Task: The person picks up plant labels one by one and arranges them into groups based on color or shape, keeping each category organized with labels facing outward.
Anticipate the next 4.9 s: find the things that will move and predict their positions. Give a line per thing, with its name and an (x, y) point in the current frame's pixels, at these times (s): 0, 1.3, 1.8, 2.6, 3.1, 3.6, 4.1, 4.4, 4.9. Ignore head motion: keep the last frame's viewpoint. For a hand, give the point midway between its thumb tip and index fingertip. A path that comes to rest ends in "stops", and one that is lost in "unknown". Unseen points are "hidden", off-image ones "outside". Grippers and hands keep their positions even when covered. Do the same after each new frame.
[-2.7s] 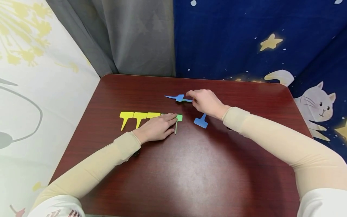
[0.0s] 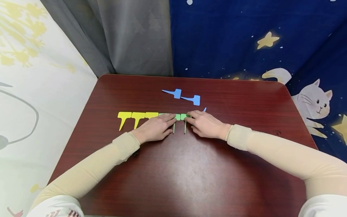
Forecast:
blue plant label: (205, 110) (199, 122) (203, 122) (206, 121) (209, 121) (204, 116) (198, 118) stops
left hand: (172, 126) (180, 125) (183, 126) stops
right hand: (185, 123) (193, 123) (196, 123) (201, 122) (205, 118) (201, 113) (195, 116) (195, 117) (197, 119)

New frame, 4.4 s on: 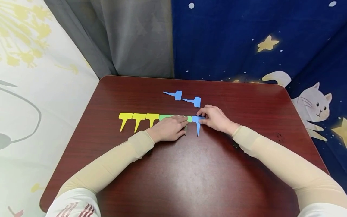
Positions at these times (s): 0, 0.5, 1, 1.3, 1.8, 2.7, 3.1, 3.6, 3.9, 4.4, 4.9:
blue plant label: (195, 102) (195, 102) (195, 102) (195, 102) (195, 102) (195, 102) (195, 101) (196, 98) (198, 96) (204, 98) (213, 107)
right hand: (195, 119) (197, 121) (196, 118) (195, 106) (193, 101) (194, 102) (194, 100) (195, 96) (196, 93) (200, 95) (207, 103)

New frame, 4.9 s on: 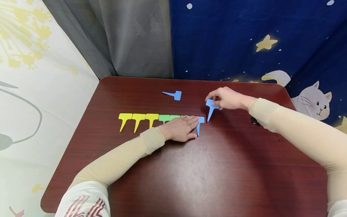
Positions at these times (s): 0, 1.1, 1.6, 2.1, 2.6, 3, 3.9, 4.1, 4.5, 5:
blue plant label: (212, 107) (211, 120) stops
right hand: (206, 103) (207, 118) (209, 120) (208, 120) (198, 105) (185, 98) (177, 97) stops

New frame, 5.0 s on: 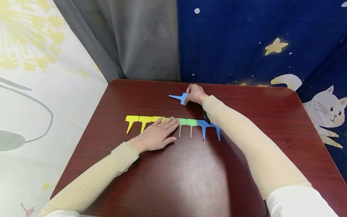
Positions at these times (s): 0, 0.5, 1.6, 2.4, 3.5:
blue plant label: (183, 98) (187, 93) (219, 100) (232, 118) (232, 127)
right hand: (183, 98) (187, 91) (217, 95) (229, 113) (232, 124)

